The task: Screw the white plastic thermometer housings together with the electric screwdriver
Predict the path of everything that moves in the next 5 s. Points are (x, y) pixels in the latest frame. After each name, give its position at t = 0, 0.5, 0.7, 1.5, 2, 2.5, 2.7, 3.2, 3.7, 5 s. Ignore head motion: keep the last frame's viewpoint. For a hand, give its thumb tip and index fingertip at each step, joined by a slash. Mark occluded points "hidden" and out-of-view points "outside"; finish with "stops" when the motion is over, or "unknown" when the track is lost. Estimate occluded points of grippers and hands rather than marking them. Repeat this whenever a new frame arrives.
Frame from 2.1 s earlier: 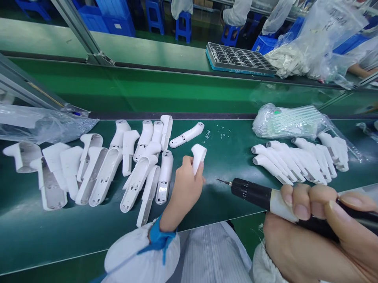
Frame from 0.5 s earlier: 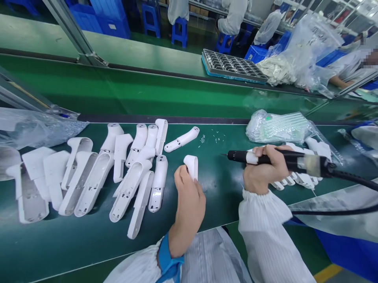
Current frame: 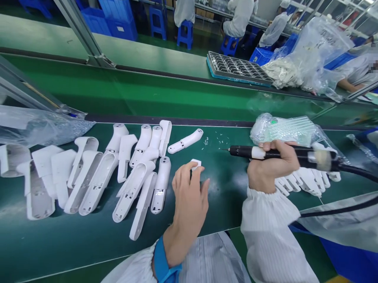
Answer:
black electric screwdriver: (283, 156) (300, 185) (299, 191) (294, 207) (291, 221) (289, 220) (292, 220) (299, 214) (298, 217) (303, 215)
white thermometer housing: (196, 167) (195, 164) (195, 164) (196, 177) (205, 194) (206, 194) (201, 187) (202, 178) (206, 175) (206, 175)
left hand: (204, 179)/(205, 170) (218, 174)/(221, 177) (216, 175)/(217, 182) (198, 170)/(200, 174) (202, 169)/(215, 182) (206, 167)/(216, 184) (204, 172)/(208, 185) (203, 187)/(208, 179) (212, 188)/(213, 197) (216, 186)/(219, 194)
right hand: (276, 143)/(285, 147) (307, 178)/(313, 176) (306, 184)/(314, 180) unknown

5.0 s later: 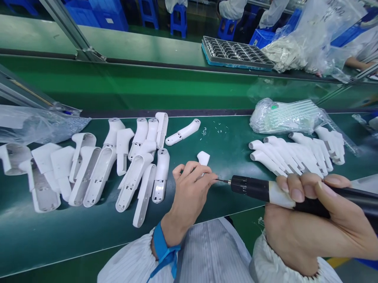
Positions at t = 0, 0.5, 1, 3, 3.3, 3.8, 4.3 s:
black electric screwdriver: (301, 196) (306, 196) (302, 208) (320, 179) (284, 140) (289, 142) (303, 174)
white thermometer housing: (203, 161) (203, 165) (204, 180) (254, 156) stops
white thermometer housing: (183, 133) (183, 133) (183, 133) (186, 129) (196, 148) (190, 170) (181, 181)
left hand: (214, 174)/(217, 182) (214, 177)/(206, 159) (208, 157)/(214, 168) (190, 127)/(184, 124) (198, 148)/(192, 149) (205, 163)/(205, 154) (218, 165)/(221, 171)
right hand: (319, 195)/(332, 188) (325, 195)/(336, 187) (314, 204)/(343, 203) (319, 165)/(333, 170) (283, 126)/(285, 131) (287, 129)/(297, 133) (313, 165)/(324, 164)

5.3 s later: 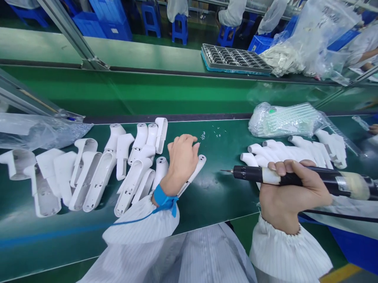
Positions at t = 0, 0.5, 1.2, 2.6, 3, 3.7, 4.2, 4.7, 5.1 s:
black electric screwdriver: (295, 178) (276, 162) (257, 145) (296, 155) (296, 166) (292, 185) (288, 202) (282, 199) (277, 206)
white thermometer housing: (193, 174) (191, 172) (185, 170) (173, 186) (181, 176) (194, 158) (200, 179) (201, 179) (204, 179)
left hand: (195, 143)/(199, 143) (188, 173)/(186, 163) (188, 172)/(184, 169) (213, 160)/(212, 153) (212, 161)/(214, 168) (198, 158)/(198, 162) (200, 156)/(210, 168) (203, 155)/(211, 171) (206, 155)/(213, 173)

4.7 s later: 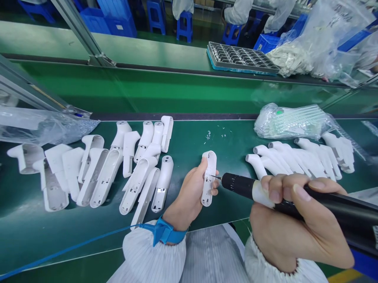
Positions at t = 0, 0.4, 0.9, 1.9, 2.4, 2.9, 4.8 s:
black electric screwdriver: (295, 203) (292, 210) (303, 191) (300, 159) (308, 176) (306, 178) hidden
white thermometer housing: (209, 178) (211, 178) (213, 169) (203, 159) (200, 155) (200, 155) (209, 182)
left hand: (209, 155)/(217, 171) (212, 155)/(219, 173) (222, 160)/(217, 174) (213, 166)/(216, 160) (217, 165)/(219, 172) (218, 166)/(220, 175) (212, 157)/(219, 178)
right hand: (295, 192)/(317, 190) (286, 199)/(315, 202) (298, 176)/(311, 176) (298, 145)/(309, 148) (312, 167)/(322, 164) (311, 170)/(318, 167) unknown

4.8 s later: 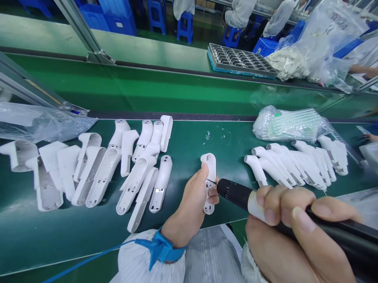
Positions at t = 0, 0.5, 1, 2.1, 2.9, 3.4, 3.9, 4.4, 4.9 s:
black electric screwdriver: hidden hidden (351, 186) (307, 170) (307, 189) (316, 207) (312, 215) (310, 212) (304, 188)
white thermometer housing: (209, 182) (228, 179) (257, 172) (260, 156) stops
white thermometer housing: (161, 184) (161, 184) (161, 184) (161, 184) (164, 171) (207, 177) (214, 183) (215, 183) (219, 181)
left hand: (212, 158)/(218, 178) (229, 163)/(229, 181) (253, 173)/(247, 172) (217, 164)/(219, 163) (174, 172)/(162, 169) (205, 157)/(214, 167) (216, 157)/(226, 173) (215, 158)/(230, 177) (219, 159)/(227, 178)

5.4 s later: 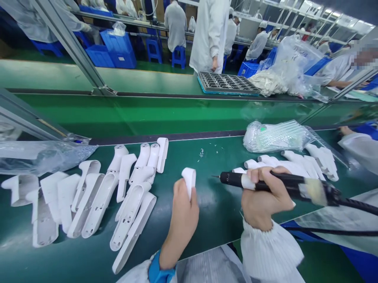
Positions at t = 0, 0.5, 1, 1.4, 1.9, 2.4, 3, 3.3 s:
black electric screwdriver: (281, 186) (258, 158) (262, 147) (284, 164) (263, 151) (286, 168) (298, 189) (299, 191)
white thermometer housing: (188, 185) (179, 187) (181, 185) (181, 191) (185, 188) stops
left hand: (194, 185)/(194, 185) (182, 190)/(174, 179) (183, 187)/(175, 179) (205, 180)/(205, 173) (206, 182)/(206, 177) (215, 173)/(217, 168) (224, 178)/(228, 187) (223, 181)/(229, 189)
right hand: (265, 172)/(273, 175) (253, 146)/(260, 151) (273, 133)/(264, 135) (285, 145)/(286, 152) (275, 137)/(266, 138) (291, 155)/(295, 160) (305, 177)/(307, 179) (307, 179)/(309, 182)

